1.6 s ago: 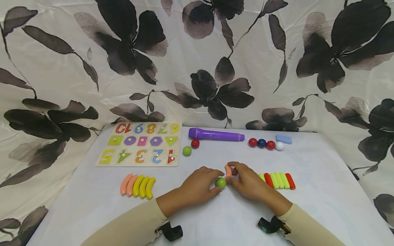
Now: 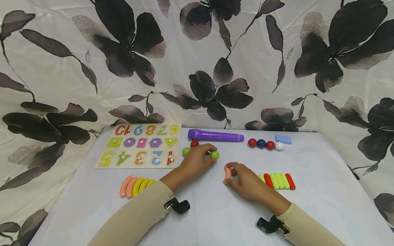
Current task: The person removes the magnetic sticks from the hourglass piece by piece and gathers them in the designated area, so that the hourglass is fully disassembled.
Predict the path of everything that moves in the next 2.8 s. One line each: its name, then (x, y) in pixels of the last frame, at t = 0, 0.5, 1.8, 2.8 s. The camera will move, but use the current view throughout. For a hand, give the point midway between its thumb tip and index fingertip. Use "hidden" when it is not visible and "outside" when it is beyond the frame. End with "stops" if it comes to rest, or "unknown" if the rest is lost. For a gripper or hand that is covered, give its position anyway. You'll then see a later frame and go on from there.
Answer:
pink curved magnetic stick: (228, 174) (228, 174) (226, 179) (219, 184)
left hand: (210, 155) (214, 148) (216, 162) (214, 185)
right hand: (220, 173) (220, 173) (217, 178) (228, 174)

